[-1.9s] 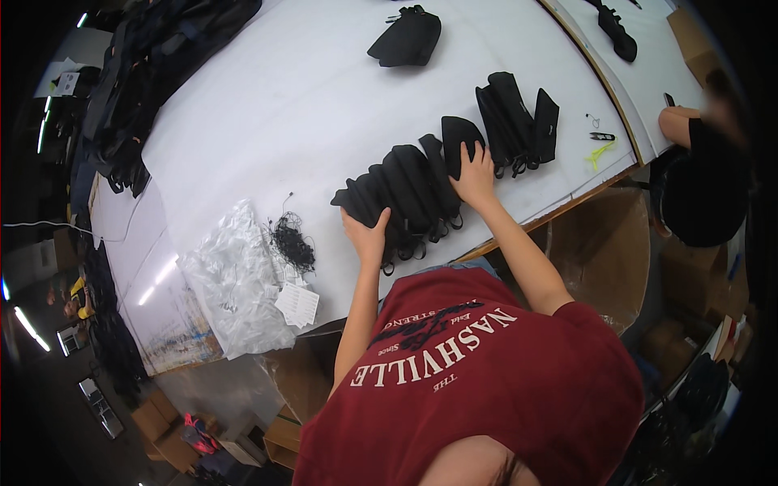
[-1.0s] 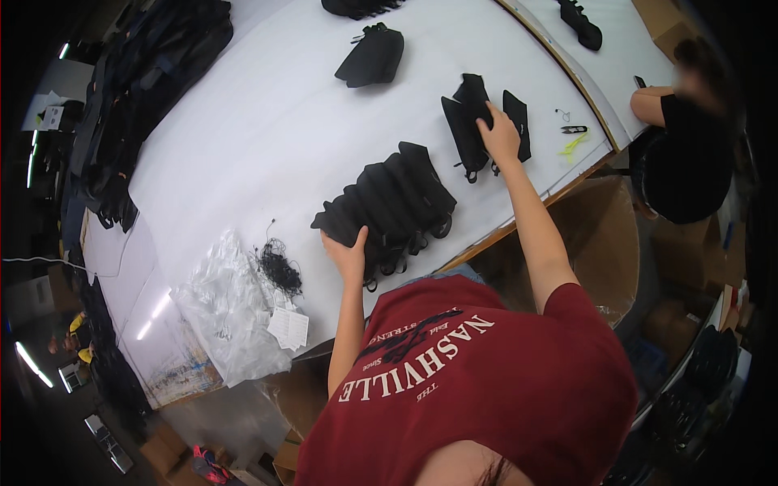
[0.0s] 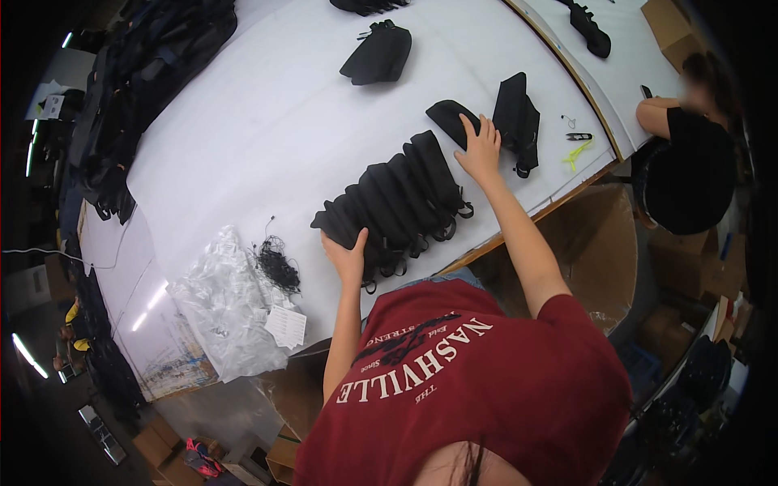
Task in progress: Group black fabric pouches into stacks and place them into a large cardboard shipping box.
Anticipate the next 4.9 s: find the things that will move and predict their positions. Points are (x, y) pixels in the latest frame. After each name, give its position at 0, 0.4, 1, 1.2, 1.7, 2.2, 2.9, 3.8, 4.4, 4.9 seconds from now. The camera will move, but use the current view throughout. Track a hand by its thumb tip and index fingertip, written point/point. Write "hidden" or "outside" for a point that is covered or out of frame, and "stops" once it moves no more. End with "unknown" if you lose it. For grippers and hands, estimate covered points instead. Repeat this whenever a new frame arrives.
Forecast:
row of black fabric pouches: (389, 202) (388, 201) (397, 201) (404, 196) (391, 204) (388, 201) (396, 205) (388, 204) (390, 205) (394, 206)
black fabric pouch: (453, 122) (459, 143) (460, 157) (459, 156) hidden hidden hidden hidden hidden hidden
right hand: (465, 146)/(464, 118) (467, 154)/(472, 139) (457, 185)/(468, 152) (459, 178)/(466, 154) (444, 176)/(454, 156) (457, 167)/(451, 162) (438, 173)/(444, 161) (440, 177)/(446, 163) (438, 177)/(444, 163) (429, 192)/(437, 178)

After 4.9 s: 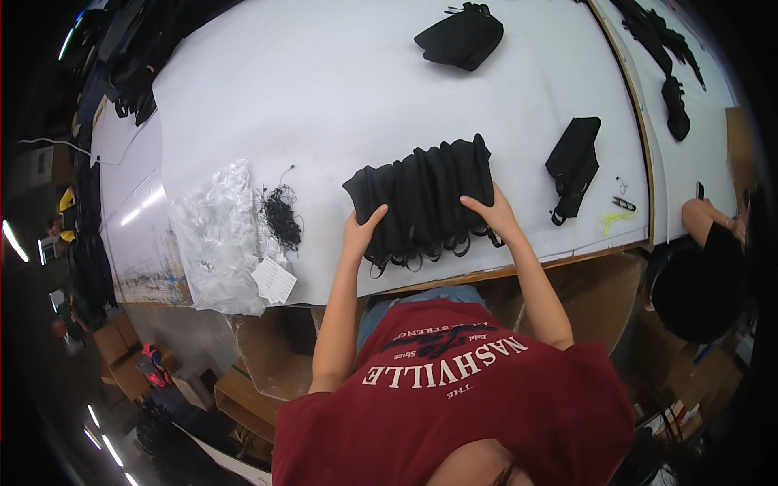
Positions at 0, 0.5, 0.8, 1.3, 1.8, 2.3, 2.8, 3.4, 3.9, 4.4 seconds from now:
row of black fabric pouches: (423, 197) (424, 199) (344, 248) (296, 362) (330, 345) (327, 346) (321, 343) (330, 341) (320, 351) (322, 347)
left hand: (388, 206)/(377, 207) (404, 210)/(393, 207) (348, 267)/(329, 248) (308, 369)/(312, 366) (342, 352)/(341, 358) (337, 357)/(336, 362) (344, 313)/(345, 303) (366, 309)/(362, 301) (347, 327)/(339, 321) (331, 335)/(322, 334)
right hand: (463, 198)/(475, 184) (460, 205)/(465, 195) (402, 228)/(414, 207) (304, 353)/(304, 333) (345, 326)/(333, 311) (345, 322)/(337, 313) (338, 350)/(334, 358) (343, 350)/(339, 359) (314, 324)/(304, 325) (327, 322)/(313, 321)

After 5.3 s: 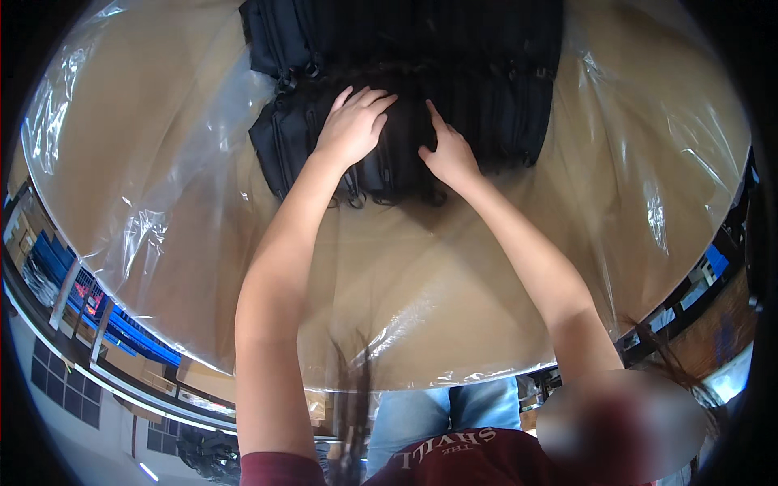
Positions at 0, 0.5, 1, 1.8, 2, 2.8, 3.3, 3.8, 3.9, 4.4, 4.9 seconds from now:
row of black fabric pouches: (343, 143) (365, 150) hidden hidden hidden hidden hidden hidden hidden hidden hidden
black fabric pouch: hidden hidden (663, 434) (649, 388) (645, 405) (616, 443) (631, 440) (620, 468) (628, 460) (626, 461) (622, 445)
black fabric pouch: hidden hidden hidden (645, 362) (641, 372) (599, 382) (611, 434) (620, 423) (626, 415) (622, 417) (612, 403)
black fabric pouch: hidden hidden hidden (641, 376) (639, 387) (631, 395) stops
left hand: (384, 116)/(392, 96) (304, 182)/(308, 158) (575, 450)/(574, 445) (654, 368)/(663, 350) (646, 379)/(654, 362) (619, 390)/(611, 393) (641, 405)/(649, 397) (618, 431)/(627, 419) (623, 422)/(634, 410) (619, 421)/(629, 416) (608, 407)/(623, 397)
right hand: (423, 151)/(432, 101) (457, 189)/(475, 146) (584, 442)/(588, 433) (634, 379)/(628, 370) (644, 375)/(639, 364) (595, 391)/(594, 380) (598, 441)/(604, 434) (620, 416)/(612, 421) (617, 409)/(616, 400) (617, 410)/(622, 397) (581, 424)/(581, 430)

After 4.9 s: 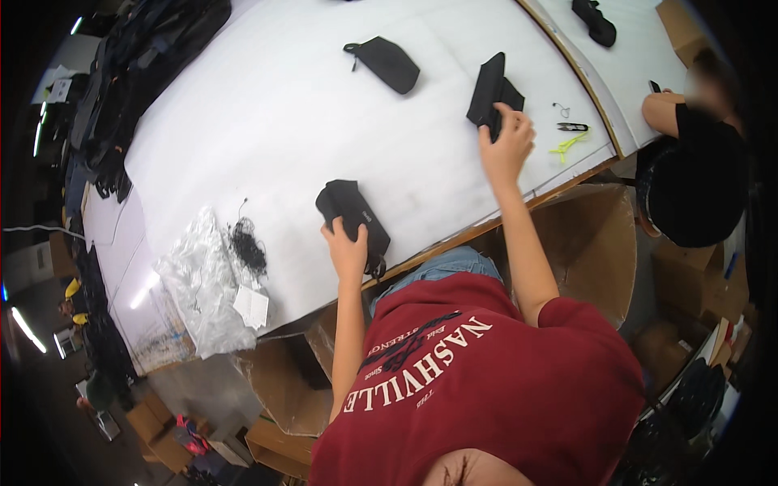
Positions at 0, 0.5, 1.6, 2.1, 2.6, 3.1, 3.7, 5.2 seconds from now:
black fabric pouch: (489, 92) (514, 121) (364, 200) (368, 191) hidden hidden hidden hidden
black fabric pouch: (513, 100) (513, 100) (495, 103) (388, 181) (384, 177) (386, 173) hidden hidden
black fabric pouch: (329, 207) (326, 204) (333, 190) (336, 185) hidden hidden hidden hidden
black fabric pouch: (357, 221) (354, 221) (345, 197) (350, 188) hidden hidden hidden hidden
black fabric pouch: (388, 64) (388, 64) (388, 64) (388, 64) (383, 69) (427, 160) (407, 170) hidden
stack of black fabric pouches: hidden hidden hidden hidden (365, 196) (368, 195) (381, 195) (371, 191)
bunch of black fabric pouches: outside outside outside outside outside outside outside (473, 89)
left hand: (361, 225)/(341, 217) (359, 226)/(337, 214) (365, 202)/(340, 199) (379, 194)/(340, 184) (387, 202)/(339, 189) (391, 200)/(341, 187) (357, 160)/(322, 152) (467, 111)/(441, 103)
right hand: (482, 130)/(499, 106) (528, 133)/(521, 127) (507, 121)/(508, 116) (410, 209)/(405, 189) (395, 80)/(416, 64) (414, 154)/(412, 156) (401, 187)/(411, 165) (500, 117)/(511, 80)

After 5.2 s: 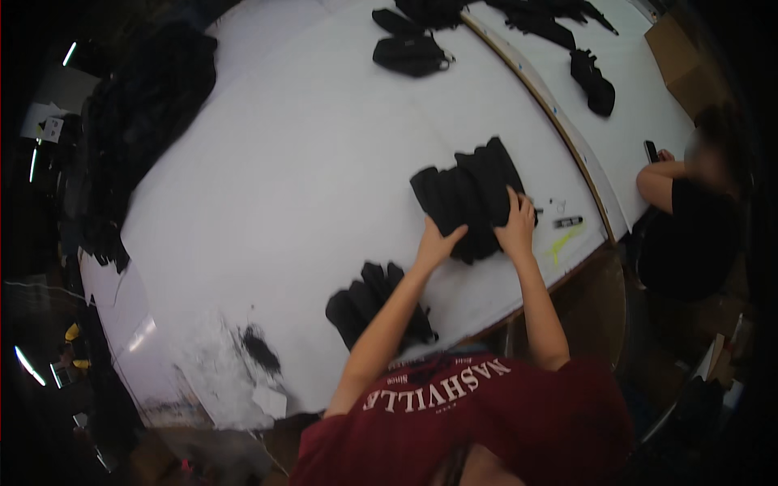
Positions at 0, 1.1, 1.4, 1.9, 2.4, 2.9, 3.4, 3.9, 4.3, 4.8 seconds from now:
stack of black fabric pouches: (374, 309) (375, 301) (366, 307) (366, 303) (356, 309) (356, 315) (359, 307) (358, 326) (366, 318) (371, 310)
bunch of black fabric pouches: (472, 198) (485, 242) stops
black fabric pouch: hidden hidden hidden hidden (421, 216) (399, 220) (383, 285) (382, 289) hidden hidden
black fabric pouch: hidden hidden hidden hidden hidden hidden (428, 222) (429, 206) (422, 265) (410, 275)
left hand: (465, 225)/(438, 209) (371, 310)/(341, 300) (363, 312)/(326, 303) (362, 304)/(321, 298) (369, 304)/(309, 306) (369, 303)/(309, 306) (339, 318)/(312, 314) (424, 308)/(423, 292) (416, 306)/(409, 288) (406, 298)/(387, 278)
right hand: (496, 223)/(510, 185) (391, 294)/(395, 262) (389, 300)/(390, 271) (393, 292)/(393, 270) (377, 301)/(370, 276) (424, 229)/(417, 203) (402, 287)/(396, 267) (437, 238)/(437, 217) (436, 289)/(434, 269) (428, 284)/(426, 267)

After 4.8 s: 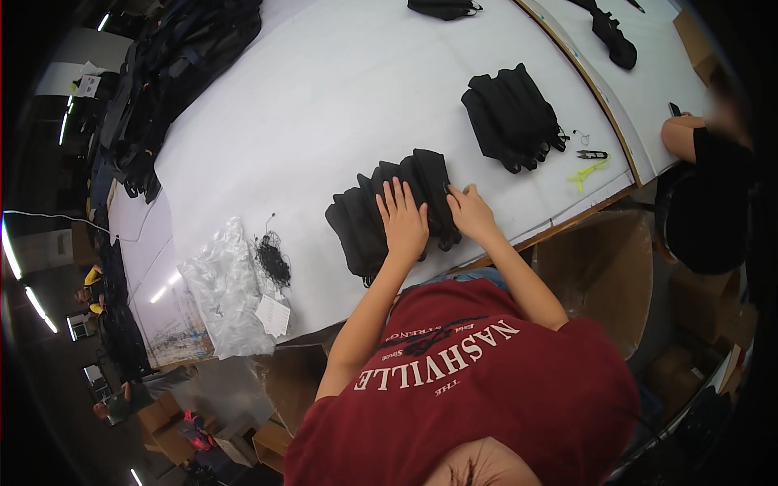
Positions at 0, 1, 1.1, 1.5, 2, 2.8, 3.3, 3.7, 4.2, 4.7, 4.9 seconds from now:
black fabric pouch: (477, 124) (478, 121) (476, 139) (440, 186) hidden hidden hidden hidden hidden hidden hidden
black fabric pouch: hidden hidden hidden (477, 117) (443, 174) (451, 181) (453, 177) (459, 177) hidden hidden hidden
left hand: (426, 204)/(408, 181) (441, 210)/(437, 184) (441, 208)/(432, 178) (436, 212)/(449, 186) (436, 210)/(438, 179) unknown
right hand: (450, 199)/(450, 185) (497, 140)/(497, 121) (473, 161)/(476, 139) (473, 155)/(476, 130) (463, 180)/(459, 168) (461, 182)/(453, 171) (464, 181)/(457, 171) (468, 180)/(460, 172) (458, 179)/(455, 178) (439, 194)/(441, 193) (426, 200)/(430, 196)

